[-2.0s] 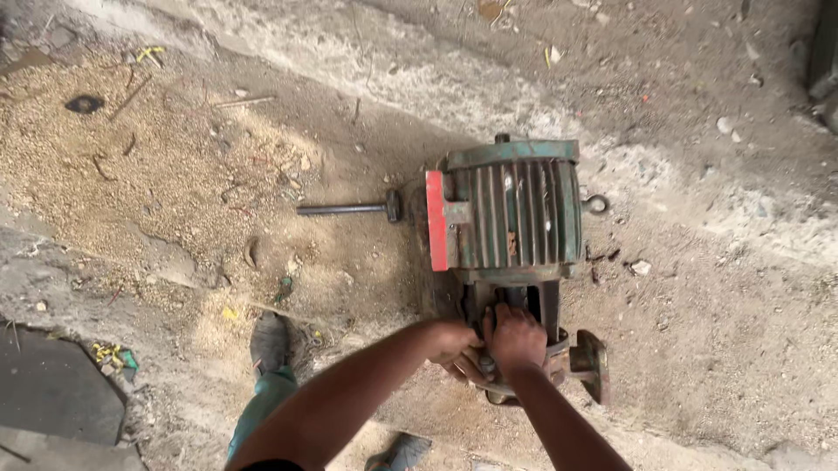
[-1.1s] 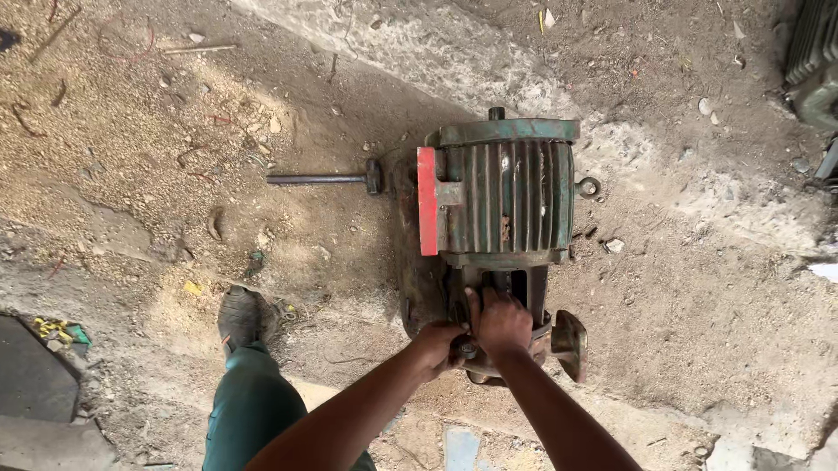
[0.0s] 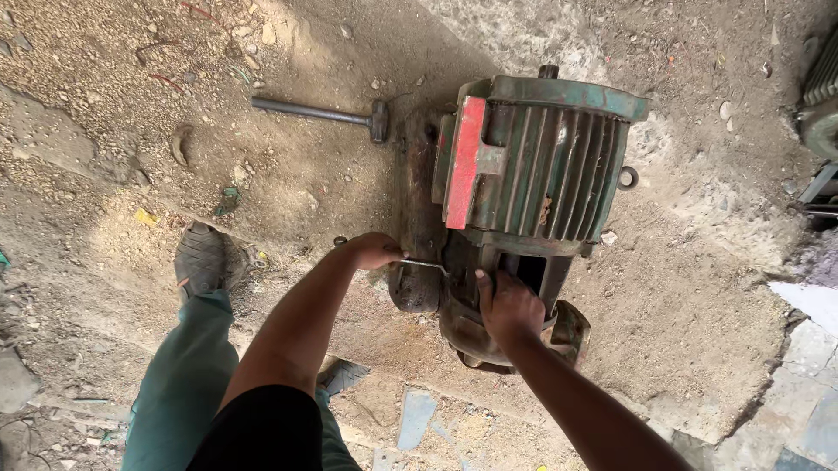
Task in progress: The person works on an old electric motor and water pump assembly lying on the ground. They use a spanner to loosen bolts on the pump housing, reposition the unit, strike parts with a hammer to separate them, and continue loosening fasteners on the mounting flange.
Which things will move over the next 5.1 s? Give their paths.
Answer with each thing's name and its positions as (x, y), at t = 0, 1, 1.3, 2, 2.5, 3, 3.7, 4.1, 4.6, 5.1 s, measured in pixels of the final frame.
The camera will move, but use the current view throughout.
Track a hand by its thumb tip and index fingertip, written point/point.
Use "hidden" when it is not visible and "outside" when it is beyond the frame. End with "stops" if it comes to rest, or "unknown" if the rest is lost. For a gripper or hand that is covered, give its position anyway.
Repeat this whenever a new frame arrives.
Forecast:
metal ring spanner: (395, 258) (403, 277) (465, 313) (394, 271) (397, 264) (396, 269) (417, 317) (452, 317) (411, 301) (392, 263)
left hand: (414, 254)/(398, 270) (419, 273)/(417, 284) (465, 303)/(469, 323) (395, 273)/(398, 276) (415, 257)/(397, 278) (420, 263)/(393, 277) (441, 306)/(428, 320) (455, 303)/(457, 311) (422, 278)/(426, 288) (402, 256)/(402, 271)

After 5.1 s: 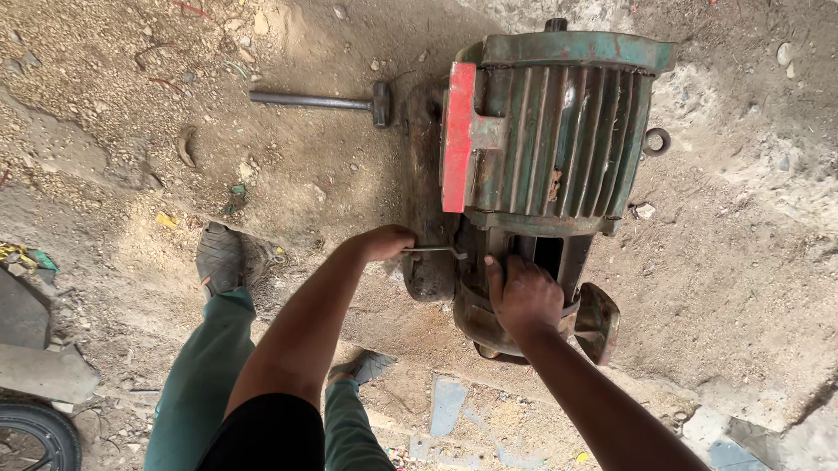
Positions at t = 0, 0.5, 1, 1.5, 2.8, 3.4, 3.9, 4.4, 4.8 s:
metal ring spanner: (409, 250) (415, 248) (410, 288) (474, 299) (419, 245) (432, 300) (468, 294) (408, 281) (399, 240)
left hand: (419, 242)/(420, 257) (427, 247)/(410, 262) (439, 273)/(429, 292) (480, 283)/(483, 289) (433, 240)/(414, 254) (452, 296)/(442, 316) (470, 286)/(474, 300) (419, 273)/(426, 275) (402, 233)/(391, 252)

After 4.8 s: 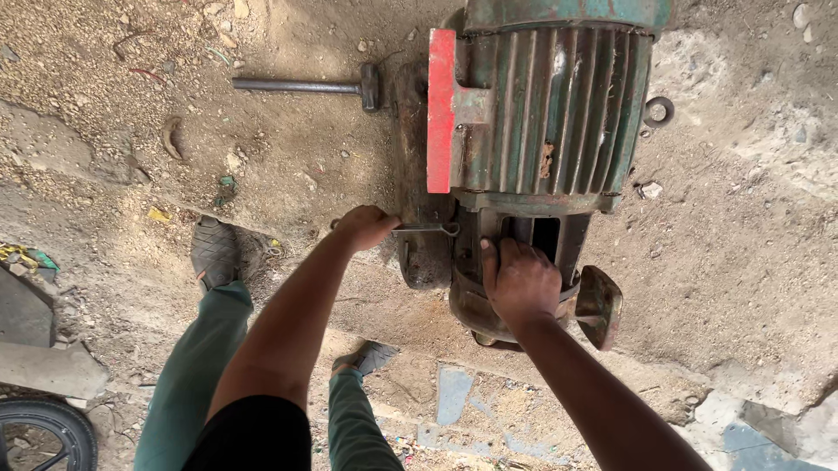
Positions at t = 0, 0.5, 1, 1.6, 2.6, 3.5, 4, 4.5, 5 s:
metal ring spanner: (395, 229) (410, 238) (412, 237) (475, 281) (352, 204) (419, 239) (476, 290) (431, 274) (414, 247)
left hand: (397, 221)/(388, 241) (419, 227)/(398, 242) (422, 228)/(397, 243) (482, 268)/(477, 293) (339, 230)/(353, 204) (435, 232)/(420, 244) (477, 286)/(480, 303) (443, 255)/(447, 264) (421, 239)/(402, 266)

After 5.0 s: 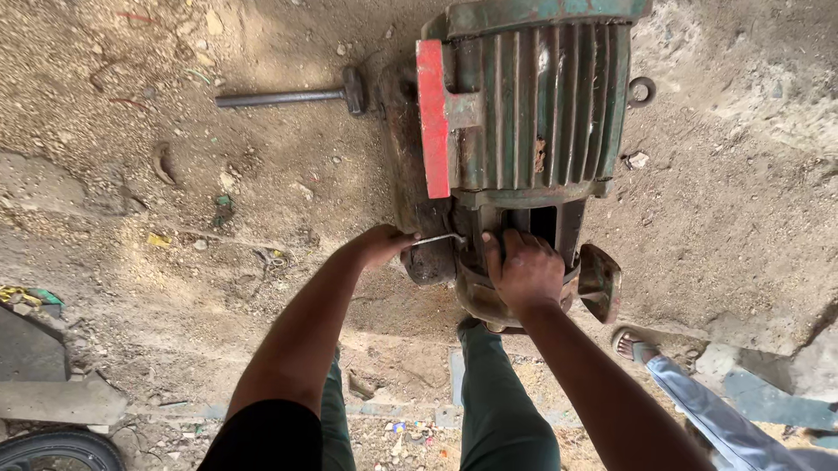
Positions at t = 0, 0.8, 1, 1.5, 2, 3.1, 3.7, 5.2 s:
metal ring spanner: (414, 243) (418, 250) (430, 302) (452, 278) (468, 257) (408, 216) (436, 272) (448, 277)
left hand: (420, 235)/(404, 264) (426, 246)/(401, 264) (447, 281)/(427, 305) (453, 251)/(460, 262) (463, 235)/(476, 243) (418, 212)/(399, 228) (452, 261)/(447, 281) (461, 261)/(468, 269)
right hand: (490, 237)/(507, 248) (485, 236)/(505, 250) (474, 244)/(494, 254) (471, 242)/(487, 254) (487, 236)/(502, 235) (487, 227)/(503, 237) (485, 228)/(501, 238) (481, 230)/(499, 237)

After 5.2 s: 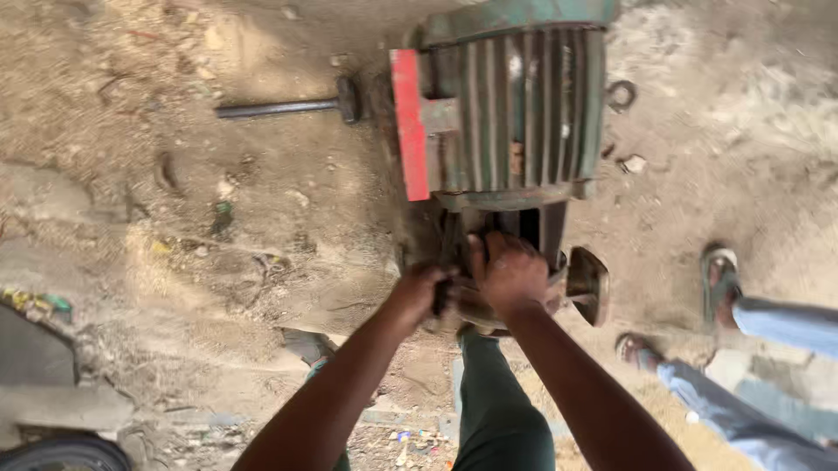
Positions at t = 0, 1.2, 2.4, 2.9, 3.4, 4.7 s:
metal ring spanner: (443, 288) (407, 245) (446, 262) (346, 239) (405, 246) (442, 290)
left hand: (455, 272)/(463, 280) (420, 236)/(404, 245) (444, 239)/(450, 257) (345, 243)/(354, 234) (406, 246)/(409, 244) (442, 282)/(452, 289)

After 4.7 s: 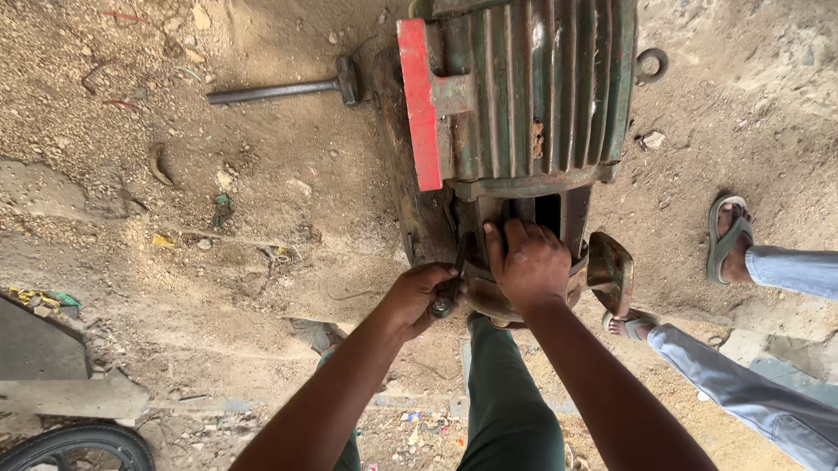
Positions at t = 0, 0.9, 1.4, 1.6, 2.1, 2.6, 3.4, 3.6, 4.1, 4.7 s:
metal ring spanner: (453, 279) (405, 233) (414, 223) (416, 220) (414, 229) (407, 274) (408, 259) (391, 232) (410, 223) (412, 233)
left hand: (454, 270)/(464, 278) (405, 225)/(391, 249) (428, 217)/(399, 233) (432, 213)/(414, 222) (429, 220)/(393, 243) (442, 249)/(439, 272) (412, 239)/(424, 248) (397, 227)/(400, 238) (421, 220)/(418, 223) (421, 226)/(415, 240)

